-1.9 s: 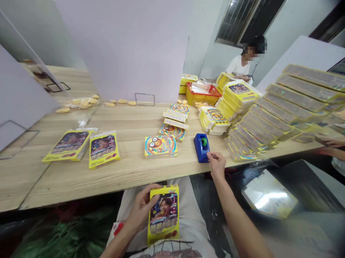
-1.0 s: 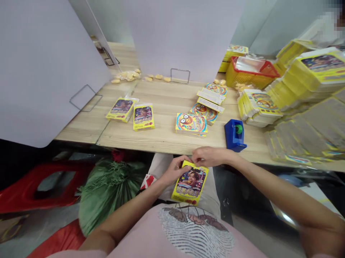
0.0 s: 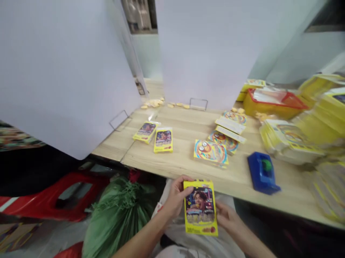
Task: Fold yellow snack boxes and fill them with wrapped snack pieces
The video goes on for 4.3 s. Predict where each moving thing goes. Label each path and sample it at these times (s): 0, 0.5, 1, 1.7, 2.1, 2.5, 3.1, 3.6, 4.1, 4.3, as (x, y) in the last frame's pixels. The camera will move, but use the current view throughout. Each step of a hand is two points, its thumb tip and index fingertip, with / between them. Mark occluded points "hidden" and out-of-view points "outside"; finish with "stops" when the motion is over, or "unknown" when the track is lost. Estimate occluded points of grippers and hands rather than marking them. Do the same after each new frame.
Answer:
yellow printed snack box: (200, 208) (209, 144) stops
yellow printed snack box: (163, 140) (161, 138) (189, 189) (205, 220) (203, 216) (202, 216) (203, 218) (204, 217) stops
left hand: (194, 187)/(193, 182) (170, 144)/(159, 133) (190, 188)/(178, 167) (204, 206)/(200, 184) (201, 199)/(198, 191) (198, 192)/(196, 186) (202, 190)/(200, 192) (201, 197)/(200, 195) (202, 194)/(203, 190) (202, 194)/(202, 189)

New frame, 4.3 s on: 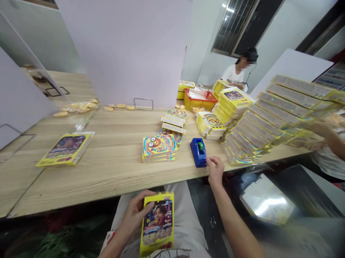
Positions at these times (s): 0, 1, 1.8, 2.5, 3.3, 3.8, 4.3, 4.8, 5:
yellow printed snack box: (158, 224) (160, 230) (161, 149) (166, 142) stops
yellow printed snack box: (66, 148) (66, 148) (63, 154) (150, 213) (156, 224) (157, 226) (157, 229) (158, 226) (159, 226)
left hand: (154, 203)/(155, 197) (161, 209)/(162, 204) (89, 152)/(63, 143) (142, 205)/(137, 191) (148, 208)/(150, 198) (151, 203)/(152, 202) (150, 204)/(152, 205) (151, 200)/(155, 201) (152, 199)/(156, 199)
right hand: (206, 158)/(206, 160) (163, 208)/(167, 201) (174, 161)/(173, 152) (151, 196)/(158, 189) (167, 205)/(168, 193) (165, 204)/(164, 198) (165, 202)/(165, 200) (165, 193)/(167, 198) (167, 194)/(166, 196)

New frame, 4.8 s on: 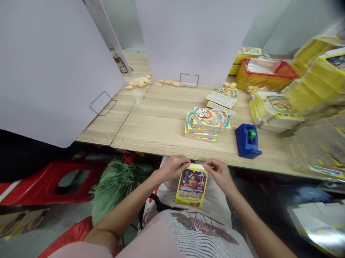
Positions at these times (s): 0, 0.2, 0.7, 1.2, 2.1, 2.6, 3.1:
yellow printed snack box: (192, 186) (193, 186) (191, 187) (195, 183) (195, 186) (196, 195) (192, 176)
left hand: (190, 164)/(193, 167) (190, 164)/(193, 166) (190, 168)/(192, 169) (191, 165)/(190, 162) (194, 170)/(194, 167) (200, 174)/(199, 172) (183, 158)/(180, 153)
right hand: (203, 164)/(203, 169) (205, 165)/(202, 166) (202, 172)/(200, 171) (261, 149)/(259, 149) (241, 157)/(240, 160) (202, 174)/(205, 172) (204, 171)/(198, 167)

